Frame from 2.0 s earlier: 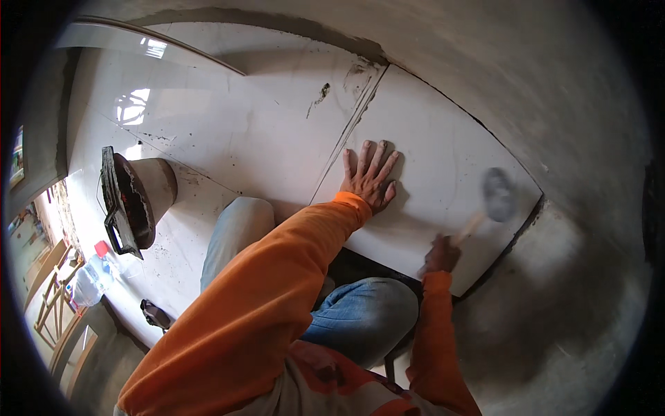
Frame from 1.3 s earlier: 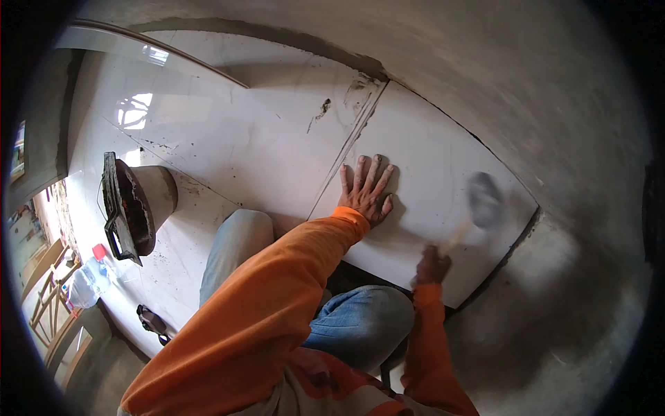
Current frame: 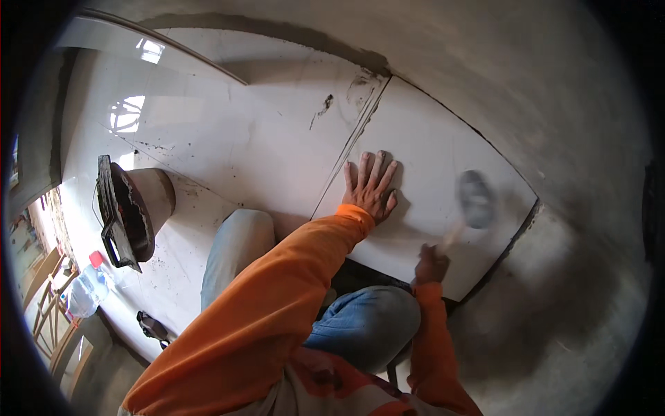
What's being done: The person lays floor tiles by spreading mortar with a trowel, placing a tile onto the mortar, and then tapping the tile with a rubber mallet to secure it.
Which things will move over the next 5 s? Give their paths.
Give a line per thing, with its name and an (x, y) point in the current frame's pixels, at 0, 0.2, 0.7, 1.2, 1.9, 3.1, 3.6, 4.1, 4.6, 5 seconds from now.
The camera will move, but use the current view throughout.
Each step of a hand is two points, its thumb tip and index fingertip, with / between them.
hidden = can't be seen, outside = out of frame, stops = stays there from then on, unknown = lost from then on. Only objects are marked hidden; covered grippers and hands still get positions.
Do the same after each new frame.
rubber mallet with wooden handle: (467, 214) (477, 215) (458, 229) (470, 202) (463, 196) (465, 201) (464, 205) (464, 206) (462, 195) (461, 196)
left hand: (393, 196)/(394, 163) (392, 194)/(393, 162) (384, 196)/(383, 167) (380, 115)/(387, 89) (304, 236)/(307, 222) (332, 337)/(341, 340) (327, 115)/(325, 76) (295, 158)/(321, 139) (342, 306)/(347, 288) (352, 146)/(373, 126)
right hand: (431, 243)/(427, 248) (421, 242)/(419, 247) (413, 242)/(410, 253) (430, 220)/(428, 231) (426, 211)/(420, 217) (429, 218)/(424, 225) (430, 224)/(424, 231) (429, 225)/(426, 230) (424, 212)/(421, 219) (423, 218)/(421, 223)

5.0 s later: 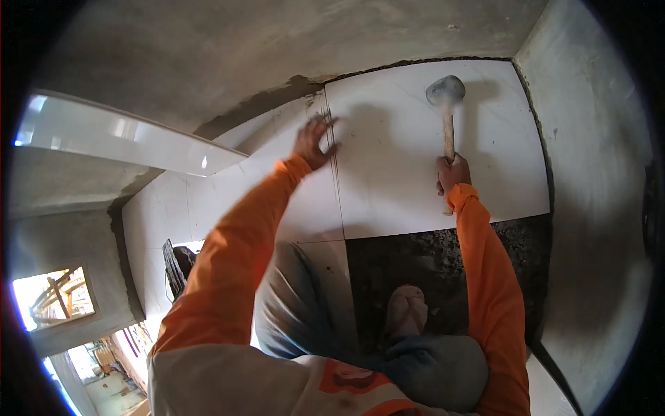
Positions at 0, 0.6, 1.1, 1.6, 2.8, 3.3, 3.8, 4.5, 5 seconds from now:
rubber mallet with wooden handle: (447, 113) (451, 114) (478, 145) (553, 158) (483, 133) (485, 123) (493, 109) (483, 100) (493, 92)
left hand: (337, 146)/(335, 120) (334, 184)/(340, 156) (424, 298)/(425, 282) (488, 334)/(482, 346) (412, 159)/(405, 129) (418, 154)/(407, 125) (405, 186)/(393, 156) (400, 189)/(386, 160) (401, 209)/(398, 175)
right hand: (440, 158)/(443, 165) (443, 156)/(444, 165) (465, 203)/(469, 212) (511, 228)/(507, 235) (491, 174)/(494, 180) (494, 173)/(502, 180) (497, 156)/(506, 164) (485, 155)/(496, 161) (482, 145)/(487, 153)

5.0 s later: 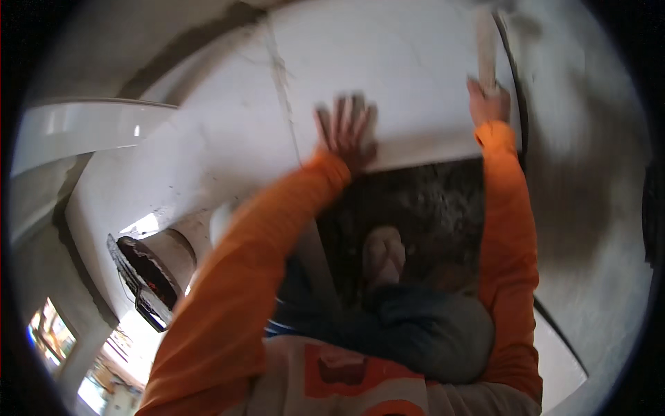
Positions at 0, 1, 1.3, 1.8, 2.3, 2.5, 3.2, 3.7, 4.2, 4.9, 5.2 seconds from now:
rubber mallet with wooden handle: (485, 31) (510, 92) (462, 73) (460, 73) (488, 65) (539, 81) (553, 75) (499, 63) (470, 62) (481, 98) (481, 98)
left hand: (374, 145)/(371, 107) (354, 136)/(344, 102) (363, 136)/(353, 101) (368, 137)/(359, 101) (359, 140)/(348, 104) (360, 147)/(352, 111) (377, 97)/(374, 64) (375, 96)/(377, 63) (373, 97)/(375, 64) (351, 169)/(351, 136) unknown
right hand: (468, 81)/(471, 90) (473, 129)/(472, 133) (474, 122)/(480, 126) (467, 130)/(477, 134) (482, 115)/(487, 122) (487, 114)/(490, 122) (498, 93)/(492, 98) (473, 107)/(476, 116) (465, 120)/(465, 125) (486, 281)/(499, 280) (469, 340)/(474, 345)

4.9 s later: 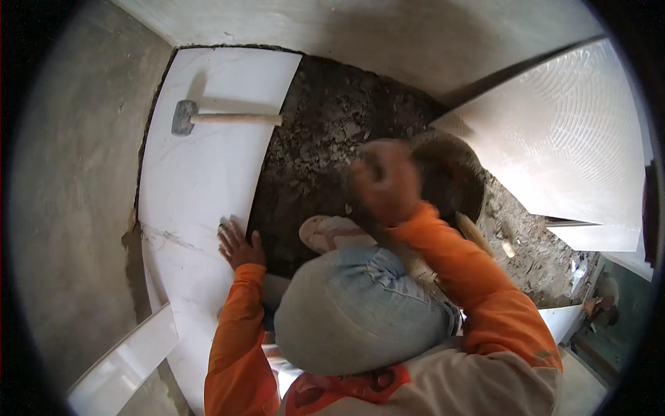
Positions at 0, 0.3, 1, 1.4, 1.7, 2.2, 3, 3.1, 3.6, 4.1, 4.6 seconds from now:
pointed trowel with wooden handle: (504, 244) (504, 244) (504, 244) (504, 244) (504, 244) (498, 236) (336, 125) (311, 104) (299, 100) (300, 106) (306, 134)
mortar bucket with a trowel inside: (439, 182) (439, 182) (474, 189) stops
right hand: (359, 168)/(367, 150) (489, 188)/(502, 183) (510, 187)/(518, 186) (497, 227)/(506, 220) (515, 222)/(514, 218) (499, 242)/(503, 238) (336, 128)/(335, 134) (315, 109)/(311, 118) (304, 99)/(298, 113) (311, 111)/(305, 122) (310, 144)/(307, 158)

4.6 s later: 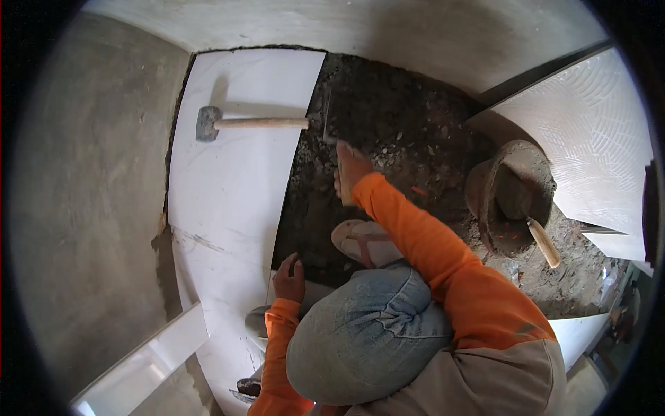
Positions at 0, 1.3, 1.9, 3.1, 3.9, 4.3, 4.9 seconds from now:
pointed trowel with wooden handle: (334, 135) (319, 125) (326, 146) (337, 176) (307, 192) (303, 206) (303, 232)
left hand: (298, 263)/(295, 255) (304, 266)/(300, 259) (305, 266)/(301, 258) (298, 276)/(290, 268) (343, 293)/(333, 280) (348, 284)/(336, 271) (382, 271)/(356, 255)
right hand: (338, 147)/(336, 161) (332, 135)/(327, 151) (335, 158)/(328, 167) (366, 176)/(363, 196) (340, 178)/(340, 161) (337, 194)/(334, 178) (336, 216)/(333, 201)

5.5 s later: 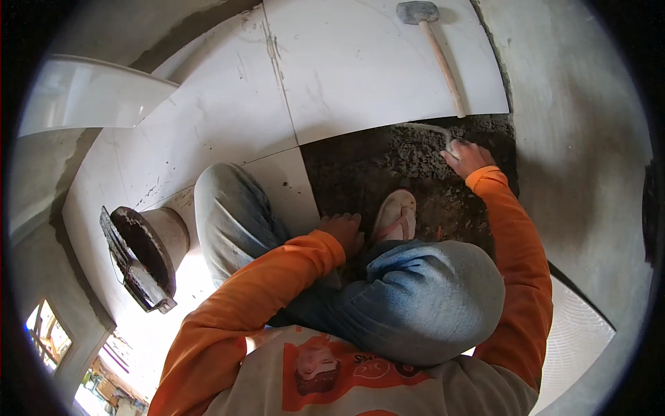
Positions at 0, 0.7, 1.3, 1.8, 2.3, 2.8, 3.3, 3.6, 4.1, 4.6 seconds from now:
rubber mallet with wooden handle: (430, 38) (430, 38) (430, 38) (430, 38) (419, 25) (458, 9) outside (489, 17) (467, 5) (482, 8)
pointed trowel with wooden handle: (434, 131) (462, 133) (508, 175) (445, 234) stops
left hand: (360, 237)/(354, 223) (371, 201)/(356, 171) (259, 320)/(253, 295) (261, 233)/(269, 207) (340, 89)/(331, 59) unknown
right hand: (443, 153)/(454, 148) (462, 150)/(473, 144) (497, 180)/(497, 186) (474, 107)/(492, 98) (426, 64)/(431, 75) (422, 73)/(413, 90) (440, 58)/(426, 75) (433, 76)/(426, 83) (434, 71)/(428, 83) (438, 65)/(432, 82)

